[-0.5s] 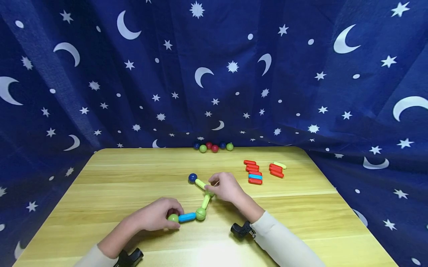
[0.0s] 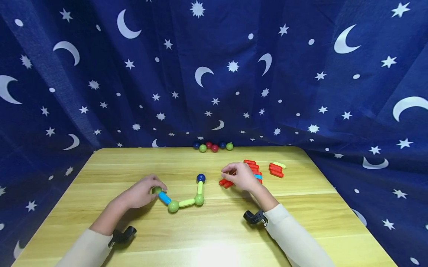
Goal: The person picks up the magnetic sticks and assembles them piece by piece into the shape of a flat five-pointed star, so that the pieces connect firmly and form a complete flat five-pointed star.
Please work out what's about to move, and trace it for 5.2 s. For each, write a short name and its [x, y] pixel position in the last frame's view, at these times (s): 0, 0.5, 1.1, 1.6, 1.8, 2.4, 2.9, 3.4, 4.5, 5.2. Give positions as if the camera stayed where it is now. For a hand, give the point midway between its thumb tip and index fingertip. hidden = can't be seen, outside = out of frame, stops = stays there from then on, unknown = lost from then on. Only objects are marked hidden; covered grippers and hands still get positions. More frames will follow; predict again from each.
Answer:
magnetic stick and ball assembly: [184, 203] [184, 201] [171, 207] [166, 208] [166, 208] [167, 208] [167, 208] [167, 208] [166, 208] [164, 211]
dark blue magnetic ball: [201, 178] [204, 179] [201, 205] [196, 217] stops
red magnetic stick: [223, 182] [224, 181] [223, 180] [222, 178] [222, 178] [214, 176] [204, 183] [196, 182] [189, 184] [186, 184]
left hand: [165, 195] [165, 185] [178, 177] [185, 179] [186, 179] [187, 180] [186, 181] [187, 181] [191, 186] [190, 188]
right hand: [226, 176] [228, 181] [228, 181] [227, 180] [227, 181] [218, 180] [207, 187] [199, 186] [201, 180] [235, 145]

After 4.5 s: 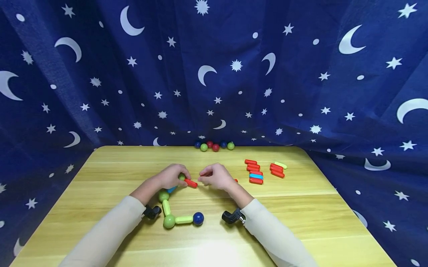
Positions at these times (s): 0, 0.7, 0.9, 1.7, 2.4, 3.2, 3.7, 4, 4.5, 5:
magnetic stick and ball assembly: [167, 208] [165, 210] [165, 210] [165, 212] [165, 212] [165, 214] [165, 214] [167, 214] [165, 210] [171, 217]
dark blue magnetic ball: [198, 219] [198, 219] [198, 219] [199, 218] [198, 218] [197, 221] [199, 220] [200, 219] [198, 204] [202, 203]
red magnetic stick: [191, 183] [188, 184] [188, 183] [186, 183] [186, 183] [187, 185] [188, 185] [190, 185] [179, 178] [177, 182]
green magnetic ball: [231, 146] [230, 146] [231, 146] [229, 148] [210, 176] [197, 189] [196, 188] [197, 188] [186, 178] [184, 181]
left hand: [192, 185] [192, 187] [191, 186] [190, 187] [190, 187] [194, 190] [197, 190] [200, 190] [188, 180] [186, 182]
right hand: [203, 179] [237, 145] [236, 145] [232, 147] [211, 177] [200, 191] [203, 189] [219, 180] [232, 182] [235, 187]

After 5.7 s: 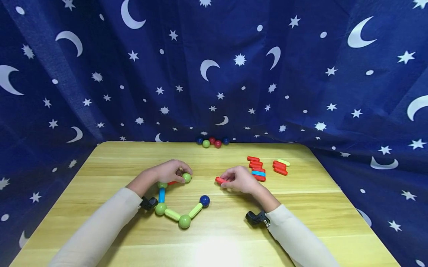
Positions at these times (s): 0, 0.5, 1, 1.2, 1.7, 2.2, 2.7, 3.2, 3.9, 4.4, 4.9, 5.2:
magnetic stick and ball assembly: [173, 214] [173, 214] [181, 202] [180, 202] [182, 202] [189, 201] [190, 200] [190, 199] [198, 196] [201, 195] stops
dark blue magnetic ball: [205, 201] [205, 201] [205, 201] [205, 201] [205, 205] [210, 189] [210, 188] [211, 188] [218, 185] [221, 185] stops
red magnetic stick: [173, 182] [174, 183] [174, 183] [174, 184] [174, 184] [176, 189] [177, 189] [178, 188] [188, 182] [191, 181] stops
green magnetic ball: [187, 178] [187, 178] [187, 178] [187, 178] [187, 178] [187, 180] [188, 179] [190, 179] [197, 178] [200, 176] stops
red magnetic stick: [221, 181] [202, 181] [195, 183] [195, 184] [197, 184] [198, 183] [198, 183] [200, 185] [208, 183] [211, 181] stops
left hand: [191, 181] [194, 182] [195, 183] [196, 185] [196, 186] [197, 186] [198, 186] [200, 186] [188, 185] [189, 190] [189, 188] [194, 199]
right hand: [225, 186] [206, 186] [200, 186] [200, 186] [207, 204] [212, 193] [214, 190] [212, 190] [218, 189] [221, 189] [223, 187] [236, 180]

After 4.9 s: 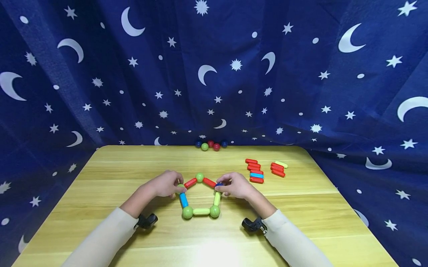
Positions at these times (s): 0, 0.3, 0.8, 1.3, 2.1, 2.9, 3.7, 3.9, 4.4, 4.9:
magnetic stick and ball assembly: [200, 197] [201, 195] [198, 192] [195, 189] stops
dark blue magnetic ball: [220, 186] [219, 188] [214, 180] [199, 172] stops
red magnetic stick: [191, 183] [192, 181] [186, 181] [176, 186] stops
green magnetic ball: [199, 177] [200, 177] [192, 175] [178, 178] stops
red magnetic stick: [209, 182] [210, 183] [203, 177] [188, 175] stops
red magnetic stick: [257, 180] [257, 180] [257, 180] [256, 180] [256, 180] [254, 184] [236, 193] [231, 197] [221, 202] [217, 202]
left hand: [188, 190] [193, 201] [197, 215] [204, 211] [210, 210] [209, 210] [211, 209] stops
right hand: [221, 189] [234, 182] [256, 173] [263, 178] [263, 184] [260, 188] [241, 198] [236, 201] [226, 207] [222, 206]

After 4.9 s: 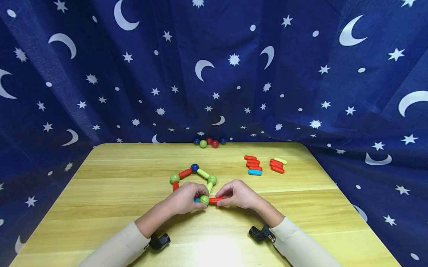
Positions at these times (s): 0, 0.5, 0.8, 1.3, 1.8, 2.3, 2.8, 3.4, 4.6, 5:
magnetic stick and ball assembly: [194, 185] [190, 185] [189, 185] [189, 185] [189, 185] [189, 186] [190, 186] [182, 182] stops
dark blue magnetic ball: [195, 168] [189, 168] [188, 168] [187, 168] [187, 168] [187, 168] [187, 168] [177, 167] stops
red magnetic stick: [176, 186] [172, 187] [171, 187] [170, 188] [170, 188] [170, 188] [170, 188] [161, 188] stops
green magnetic ball: [175, 179] [170, 180] [169, 181] [167, 181] [167, 181] [167, 181] [167, 181] [158, 182] stops
red magnetic stick: [185, 174] [180, 174] [179, 174] [178, 174] [178, 174] [178, 174] [178, 174] [168, 173] stops
red magnetic stick: [216, 200] [214, 198] [213, 197] [213, 197] [213, 197] [213, 197] [213, 197] [205, 192] stops
light blue magnetic stick: [255, 172] [254, 172] [254, 172] [254, 174] [233, 179] [218, 182] [213, 182] [206, 180] stops
left hand: [211, 205] [210, 203] [209, 203] [209, 202] [209, 202] [209, 202] [209, 202] [201, 198] [209, 196] [210, 195]
right hand: [221, 204] [255, 175] [260, 175] [259, 177] [238, 182] [223, 187] [219, 186] [224, 167] [226, 140] [227, 140]

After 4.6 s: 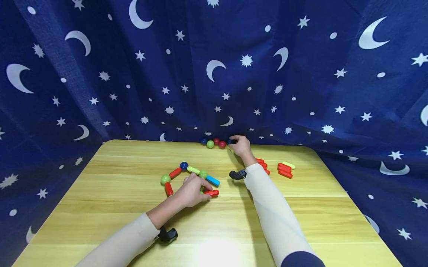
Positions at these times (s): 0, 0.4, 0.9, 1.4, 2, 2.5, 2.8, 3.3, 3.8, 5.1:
dark blue magnetic ball: [184, 166] [184, 166] [184, 166] [184, 166] [184, 166] [184, 166] [184, 166] [188, 167] [188, 167] [194, 168]
green magnetic ball: [165, 179] [165, 179] [165, 179] [165, 179] [165, 179] [165, 179] [165, 179] [167, 178] [167, 178] [172, 172]
red magnetic stick: [211, 193] [211, 193] [212, 193] [212, 193] [213, 193] [212, 193] [212, 194] [211, 200] [210, 199] [206, 205]
light blue magnetic stick: [213, 181] [213, 181] [213, 181] [213, 181] [213, 181] [213, 181] [213, 181] [214, 186] [213, 186] [210, 194]
dark blue magnetic ball: [231, 142] [231, 142] [230, 144] [230, 151] [230, 172] [226, 189] [224, 193] [222, 201] [221, 200] [215, 206]
right hand: [234, 142] [235, 141] [235, 144] [234, 152] [233, 173] [231, 191] [229, 195] [222, 186] [218, 189] [242, 180]

